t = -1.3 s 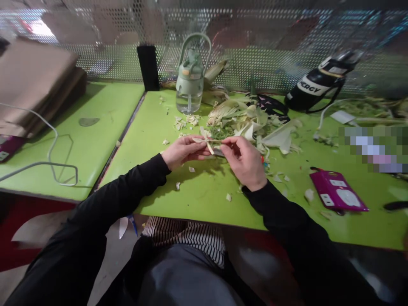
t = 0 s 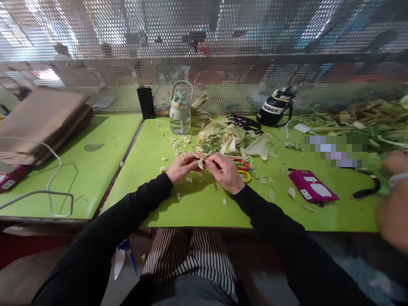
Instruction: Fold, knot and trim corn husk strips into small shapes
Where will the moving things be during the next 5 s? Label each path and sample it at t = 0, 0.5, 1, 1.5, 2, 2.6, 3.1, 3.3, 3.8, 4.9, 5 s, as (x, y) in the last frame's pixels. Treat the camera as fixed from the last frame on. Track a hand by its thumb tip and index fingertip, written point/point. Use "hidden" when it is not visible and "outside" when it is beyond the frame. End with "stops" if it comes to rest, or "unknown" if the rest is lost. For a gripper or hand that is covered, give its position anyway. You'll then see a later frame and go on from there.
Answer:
left hand: (204, 162)/(203, 159) (210, 165)/(209, 164) (212, 169)/(211, 175) (203, 160)/(202, 159) (202, 159)/(204, 154) (205, 162)/(202, 160) (205, 164)/(204, 160) (206, 164)/(203, 160) (204, 159)/(200, 157) (206, 161)/(205, 161) (206, 160)/(205, 161)

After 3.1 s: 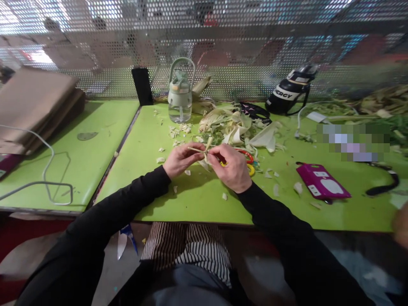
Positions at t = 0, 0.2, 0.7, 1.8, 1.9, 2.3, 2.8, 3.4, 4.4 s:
left hand: (204, 156)/(204, 151) (206, 156)/(203, 152) (204, 150)/(200, 148) (205, 153)/(205, 153) (206, 152)/(205, 153) (208, 155)/(205, 151) (206, 156)/(206, 152) (201, 152)/(200, 155) (206, 159)/(205, 163)
right hand: (209, 154)/(210, 159) (210, 154)/(210, 156) (204, 155)/(206, 151) (210, 154)/(210, 155) (212, 154)/(210, 153) (208, 162)/(202, 159) (210, 154)/(210, 155) (211, 156)/(207, 153) (206, 156)/(210, 156)

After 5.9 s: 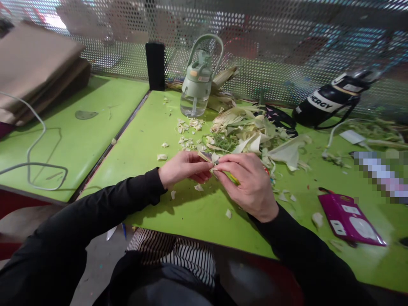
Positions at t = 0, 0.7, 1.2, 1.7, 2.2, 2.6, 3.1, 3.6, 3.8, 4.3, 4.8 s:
knotted corn husk strip: (213, 165) (216, 163) (214, 170) (214, 174) (210, 178) (213, 175) (211, 169) (213, 167) (214, 165) stops
left hand: (214, 165)/(212, 168) (216, 167)/(214, 164) (216, 172)/(214, 176) (214, 170)/(211, 180) (213, 174)/(206, 184) (214, 171)/(212, 180) (212, 170)/(209, 162) (213, 168)/(212, 163) (214, 169)/(215, 163) (218, 168)/(212, 160) (214, 165)/(209, 163)
right hand: (217, 169)/(216, 169) (218, 166)/(219, 165) (217, 170)/(216, 169) (223, 175)/(212, 172) (225, 185)/(209, 178) (220, 178)/(210, 174) (218, 172)/(210, 171) (216, 171)/(215, 174) (214, 168)/(221, 174) (216, 166)/(218, 173) (222, 166)/(223, 164)

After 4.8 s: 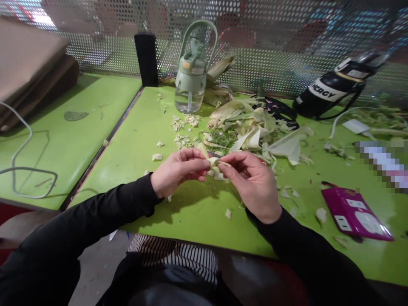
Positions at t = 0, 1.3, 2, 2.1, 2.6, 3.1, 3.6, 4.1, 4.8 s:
knotted corn husk strip: (212, 162) (213, 169) (210, 172) (210, 173) (212, 176) (212, 173) (213, 171) stops
left hand: (211, 164)/(205, 162) (215, 177)/(210, 176) (212, 174)/(211, 174) (211, 174)/(211, 173) (207, 183)/(212, 175) (215, 178)/(209, 169) (213, 175)/(211, 170) (218, 175)/(210, 169) (219, 173)/(211, 170)
right hand: (219, 164)/(220, 162) (213, 170)/(212, 170) (213, 173)/(214, 176) (215, 173)/(214, 177) (217, 177)/(216, 183) (217, 172)/(216, 177) (219, 170)/(218, 176) (220, 169)/(215, 171) (222, 168)/(219, 172)

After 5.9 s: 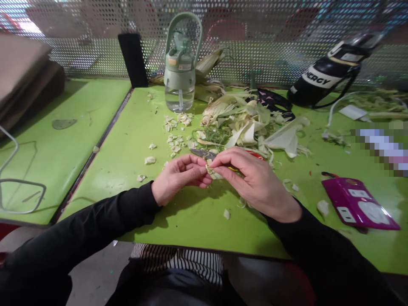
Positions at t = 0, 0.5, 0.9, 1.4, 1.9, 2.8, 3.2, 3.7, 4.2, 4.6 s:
left hand: (211, 168)/(204, 166) (212, 169)/(204, 169) (211, 170)/(204, 171) (211, 175)/(205, 172) (203, 170)/(203, 165) (205, 180)/(210, 166) (211, 178)/(208, 173) (209, 172)/(206, 162) (208, 171)/(205, 163) (208, 163)/(207, 163)
right hand: (216, 165)/(213, 169) (214, 167)/(210, 168) (215, 169)/(211, 173) (212, 169)/(210, 172) (209, 170)/(207, 164) (211, 161)/(212, 168) (202, 168)/(204, 170) (206, 167)/(207, 173) (210, 173)/(216, 178) (209, 161)/(213, 163)

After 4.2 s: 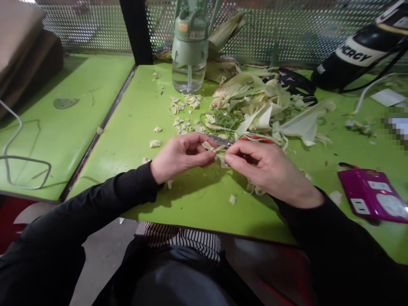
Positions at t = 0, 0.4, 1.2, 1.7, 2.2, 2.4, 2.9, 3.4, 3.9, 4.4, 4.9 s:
knotted corn husk strip: (215, 150) (218, 152) (216, 150) (215, 156) (214, 159) (214, 161) (219, 160) (216, 164) (213, 150) (215, 155) (218, 166)
left hand: (219, 156)/(215, 148) (220, 147)/(218, 148) (215, 145)/(208, 147) (222, 167)/(215, 156) (220, 168)/(213, 161) (214, 170)/(213, 163) (222, 168)/(215, 157) (222, 173)/(213, 168) (217, 147)/(207, 151) (222, 157)/(212, 155) (222, 160)/(216, 163)
right hand: (221, 158)/(227, 163) (221, 145)/(225, 148) (221, 146)/(223, 149) (221, 156)/(225, 147) (221, 154)/(222, 157) (222, 153)/(223, 153) (217, 157)/(218, 159) (214, 155)/(217, 157) (216, 149)/(220, 151) (217, 150)/(219, 153) (221, 150)/(220, 152)

